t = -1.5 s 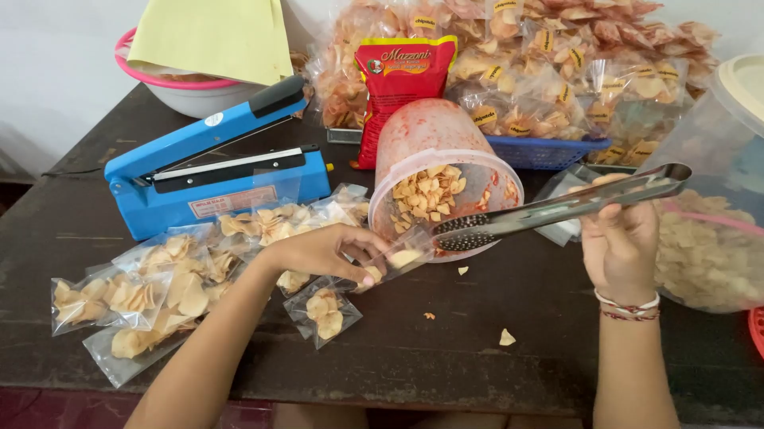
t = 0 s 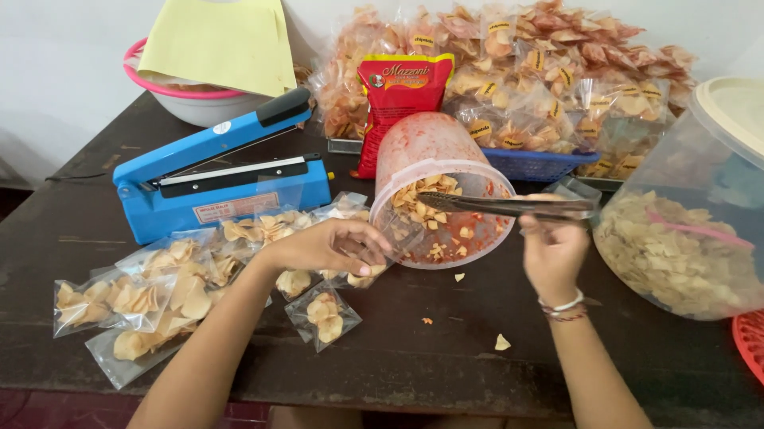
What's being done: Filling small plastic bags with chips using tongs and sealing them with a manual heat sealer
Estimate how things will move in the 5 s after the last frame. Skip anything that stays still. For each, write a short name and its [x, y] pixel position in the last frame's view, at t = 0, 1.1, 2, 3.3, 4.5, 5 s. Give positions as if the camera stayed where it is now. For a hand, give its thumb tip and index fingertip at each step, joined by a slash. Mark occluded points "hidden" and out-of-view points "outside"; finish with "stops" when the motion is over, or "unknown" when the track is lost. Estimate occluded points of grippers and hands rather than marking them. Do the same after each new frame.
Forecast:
metal tongs: [511, 206] [551, 214] [524, 217] [455, 233] [460, 237] [504, 223]
left hand: [372, 273]/[393, 245] [373, 274]/[391, 255] [374, 256]/[395, 229] [375, 266]/[396, 238] [376, 266]/[396, 240] [378, 271]/[398, 244]
right hand: [525, 215]/[527, 211] [593, 213]/[583, 197] [515, 226]/[537, 219] [462, 234]/[453, 231] [468, 246]/[457, 235] [492, 227]/[501, 218]

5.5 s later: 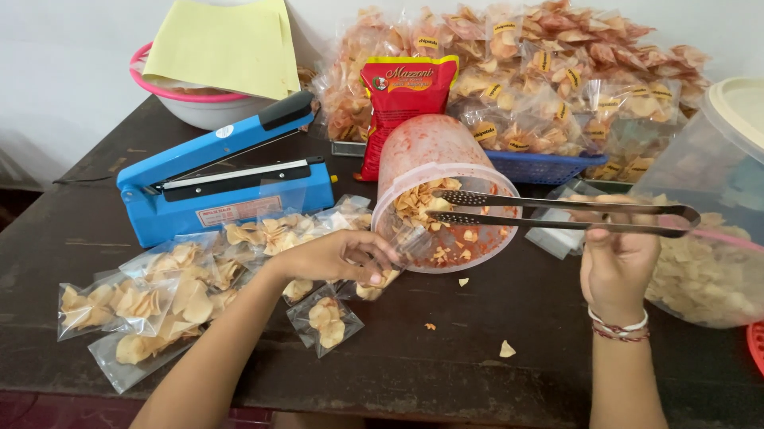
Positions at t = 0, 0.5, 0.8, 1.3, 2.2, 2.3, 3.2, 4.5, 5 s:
metal tongs: [563, 213] [565, 223] [565, 222] [563, 226] [523, 230] [494, 239] [481, 237] [452, 244] [448, 247]
small clear plastic bag of chips: [389, 266] [390, 264] [392, 264] [393, 264] [389, 256] [388, 252] [381, 237] [386, 244] [385, 244]
left hand: [380, 282]/[398, 264] [381, 277]/[399, 259] [383, 276]/[402, 262] [387, 281]/[402, 262] [387, 257]/[407, 232] [385, 257]/[406, 228] [377, 241]/[392, 212] [380, 247]/[397, 219] [382, 249]/[398, 219]
right hand: [597, 227]/[608, 201] [595, 242]/[606, 211] [596, 239]/[607, 212] [600, 244]/[603, 210] [504, 242]/[521, 230] [475, 248]/[490, 231] [462, 245]/[479, 225] [458, 247]/[451, 239] [453, 253]/[444, 243]

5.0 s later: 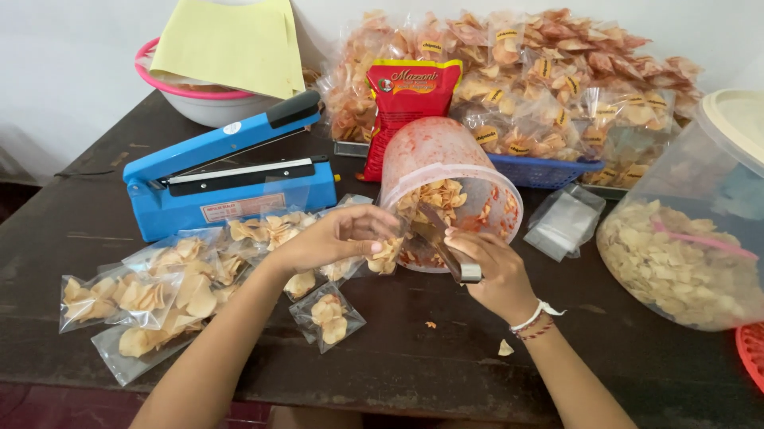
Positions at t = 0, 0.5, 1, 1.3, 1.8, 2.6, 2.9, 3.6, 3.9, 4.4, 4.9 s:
metal tongs: [449, 247] [459, 244] [454, 246] [452, 246] [450, 243] [497, 232] [486, 232] [530, 225] [550, 221] [553, 224] [508, 242]
small clear plastic bag of chips: [388, 243] [386, 244] [387, 243] [387, 244] [386, 244] [389, 258] [390, 258] [386, 256] [381, 255] [384, 256] [389, 257]
left hand: [385, 248]/[401, 219] [383, 247]/[400, 219] [384, 248]/[400, 220] [384, 249]/[400, 221] [383, 251]/[401, 222] [383, 267]/[404, 242] [384, 267]/[404, 243] [379, 268]/[393, 246] [377, 264]/[391, 247] [377, 267]/[392, 250] [380, 269]/[396, 248]
right hand: [453, 253]/[446, 243] [468, 246]/[461, 236] [462, 252]/[451, 243] [462, 251]/[451, 242] [456, 249]/[450, 244] [490, 234]/[506, 221] [481, 237]/[493, 229] [541, 237]/[544, 230] [576, 228]/[578, 215] [572, 230]/[564, 224] [526, 248]/[526, 236]

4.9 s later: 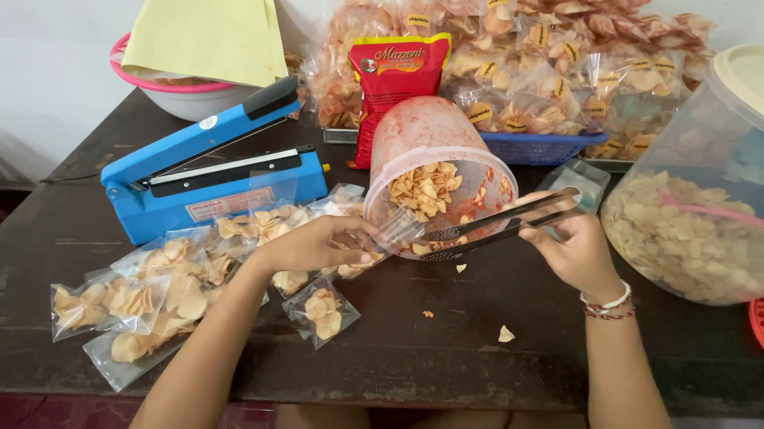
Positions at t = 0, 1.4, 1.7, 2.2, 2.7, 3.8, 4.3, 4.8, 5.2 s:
metal tongs: [504, 224] [550, 213] [548, 197] [458, 235] [443, 218] [508, 220] [493, 230] [519, 218] [571, 200]
small clear plastic bag of chips: [380, 245] [381, 261] [377, 253] [365, 229] [371, 234] [374, 244] [375, 245] [376, 246] [382, 255]
left hand: [370, 259]/[387, 236] [370, 273]/[391, 255] [367, 265]/[389, 250] [362, 243]/[376, 211] [367, 248]/[381, 220] [365, 258]/[384, 233] [367, 259]/[385, 235] [367, 260]/[385, 236] [369, 269]/[386, 255]
right hand: [523, 229]/[523, 216] [588, 218]/[581, 198] [585, 205]/[583, 183] [452, 239]/[456, 227] [446, 227]/[448, 219] [534, 233]/[541, 219] [512, 232]/[512, 222] [546, 224]/[551, 228] [612, 209]/[609, 207]

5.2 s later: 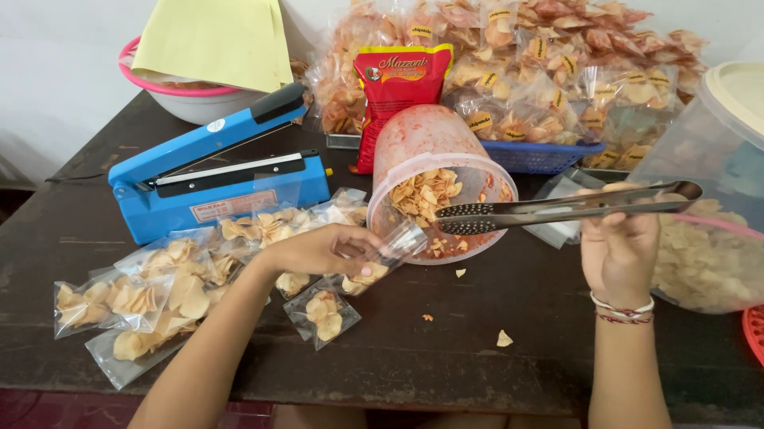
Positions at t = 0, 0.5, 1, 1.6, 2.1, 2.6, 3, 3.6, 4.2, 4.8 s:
metal tongs: [568, 207] [554, 205] [430, 235] [425, 235] [476, 230] [456, 241] [448, 243] [543, 209] [612, 212] [583, 208]
small clear plastic bag of chips: [383, 259] [383, 260] [341, 184] [340, 183] [324, 165] [335, 171] [344, 171] [362, 204] [395, 242] [394, 248]
left hand: [371, 271]/[388, 258] [378, 269]/[395, 255] [328, 186]/[350, 163] [352, 206]/[342, 162] [341, 183]/[327, 148] [348, 189]/[328, 154] [366, 197]/[347, 161] [385, 239]/[371, 192] [401, 273]/[411, 245] [395, 258]/[411, 241]
right hand: [609, 216]/[606, 214] [598, 209]/[588, 211] [438, 260]/[419, 252] [444, 258]/[418, 247] [465, 239]/[483, 217] [453, 247]/[457, 236] [453, 244]/[450, 239] [564, 211]/[558, 202] [661, 218]/[643, 206] [625, 221]/[620, 198]

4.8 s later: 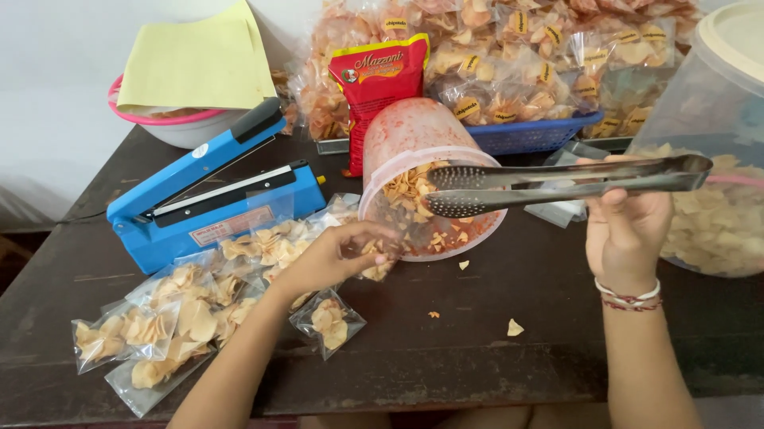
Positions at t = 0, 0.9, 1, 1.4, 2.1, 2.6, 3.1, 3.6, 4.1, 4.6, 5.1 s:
metal tongs: [568, 184] [474, 225] [472, 228] [459, 237] [461, 236] [519, 198] [553, 190] [542, 196] [538, 195] [521, 199] [524, 199]
small clear plastic bag of chips: [382, 248] [361, 233] [359, 233] [365, 237] [366, 241] [379, 246] [377, 255] [379, 254] [377, 253] [379, 260] [377, 261]
left hand: [384, 257]/[399, 238] [367, 251]/[371, 210] [367, 252]/[369, 213] [375, 253]/[380, 213] [374, 259]/[380, 220] [376, 280]/[384, 244] [369, 282]/[377, 258] [374, 285]/[383, 259] [375, 284]/[385, 258] [375, 290]/[391, 264] [375, 290]/[388, 264]
right hand: [612, 193]/[607, 169] [469, 239]/[470, 218] [470, 241]/[467, 221] [466, 240]/[454, 233] [463, 238]/[456, 229] [527, 195]/[523, 193] [591, 189]/[584, 192] [586, 194]/[572, 172] [584, 194]/[568, 173] [571, 182]/[552, 176] [575, 179]/[559, 180]

